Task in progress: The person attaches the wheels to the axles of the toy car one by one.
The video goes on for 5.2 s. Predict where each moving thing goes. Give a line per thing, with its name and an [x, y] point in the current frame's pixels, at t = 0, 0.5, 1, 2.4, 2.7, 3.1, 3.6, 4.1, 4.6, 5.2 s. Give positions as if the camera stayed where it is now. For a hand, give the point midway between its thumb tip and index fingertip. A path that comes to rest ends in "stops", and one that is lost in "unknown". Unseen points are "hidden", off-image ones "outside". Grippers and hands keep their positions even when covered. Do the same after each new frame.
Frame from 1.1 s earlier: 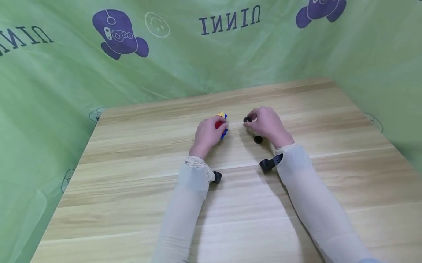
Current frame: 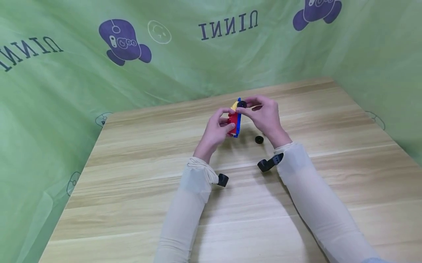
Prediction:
black toy wheel: [242, 105] [238, 107] [236, 108] [237, 110] [237, 110] [237, 111] [236, 109] [233, 107] stops
right hand: [240, 104] [238, 105] [236, 104] [235, 109] [235, 109] [236, 108] [235, 107] [247, 100] [250, 128] [260, 140]

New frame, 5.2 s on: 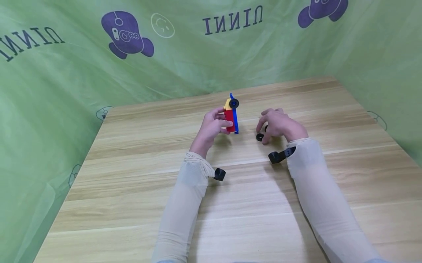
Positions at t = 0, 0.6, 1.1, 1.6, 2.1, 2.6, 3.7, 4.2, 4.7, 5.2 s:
red, yellow and blue toy car: [231, 115] [231, 114] [231, 114] [230, 112] [228, 111] [226, 110] [230, 111] [228, 112] [226, 120] [226, 129]
black toy wheel: [234, 104] [234, 103] [233, 102] [232, 100] [230, 98] [226, 97] [231, 99] [231, 100] [231, 109] [229, 119]
black toy wheel: [260, 137] [258, 136] [246, 128] [239, 122] [237, 121] [236, 119] [237, 122] [235, 123] [235, 129] [234, 136]
left hand: [230, 115] [230, 114] [229, 114] [229, 113] [228, 111] [226, 110] [228, 108] [227, 108] [226, 118] [227, 127]
right hand: [262, 138] [259, 138] [247, 129] [239, 124] [236, 123] [236, 120] [236, 121] [235, 122] [241, 121] [248, 119]

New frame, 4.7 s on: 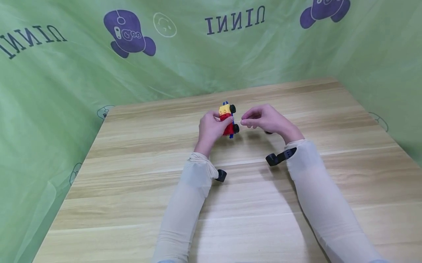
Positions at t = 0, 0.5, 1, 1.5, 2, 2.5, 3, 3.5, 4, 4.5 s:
red, yellow and blue toy car: [228, 120] [227, 129] [228, 123] [228, 119] [228, 109] [226, 100] [221, 103] [222, 111] [228, 111] [232, 111]
black toy wheel: [233, 109] [230, 119] [229, 111] [225, 105] [225, 96] [219, 91] [224, 107] [229, 123] [235, 124] [240, 122]
black toy wheel: [236, 129] [235, 135] [237, 127] [235, 121] [238, 111] [226, 91] [227, 96] [228, 101] [234, 101] [236, 101]
left hand: [227, 118] [229, 126] [227, 110] [229, 111] [233, 112] [230, 98] [218, 101] [222, 98] [229, 106] [232, 107]
right hand: [243, 121] [250, 119] [250, 118] [250, 116] [253, 115] [254, 115] [254, 115] [257, 115] [261, 116] [270, 128]

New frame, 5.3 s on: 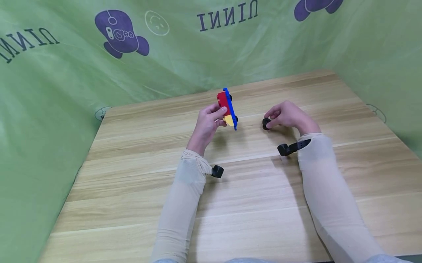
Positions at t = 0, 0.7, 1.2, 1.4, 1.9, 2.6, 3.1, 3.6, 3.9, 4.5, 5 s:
red, yellow and blue toy car: [228, 109] [230, 110] [233, 113] stops
black toy wheel: [266, 122] [244, 101] [236, 100] stops
left hand: [228, 106] [231, 107] [233, 109] [233, 109] [234, 112] [235, 115] [236, 114] [232, 111] stops
right hand: [266, 122] [244, 102] [236, 100] [236, 99] [233, 102] [234, 102] [235, 102] [242, 98] [265, 119] [266, 129] [261, 127]

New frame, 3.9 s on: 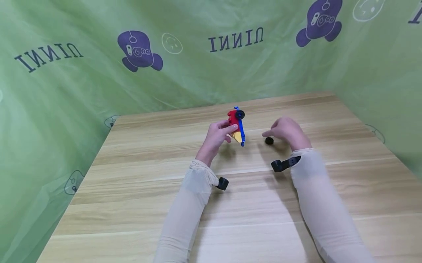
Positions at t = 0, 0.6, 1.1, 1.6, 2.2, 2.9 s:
black toy wheel: [269, 141] [269, 142] [262, 140] [249, 130] [239, 133] [235, 133]
right hand: [268, 133] [268, 142] [264, 140] [251, 131] [241, 134] [237, 135]

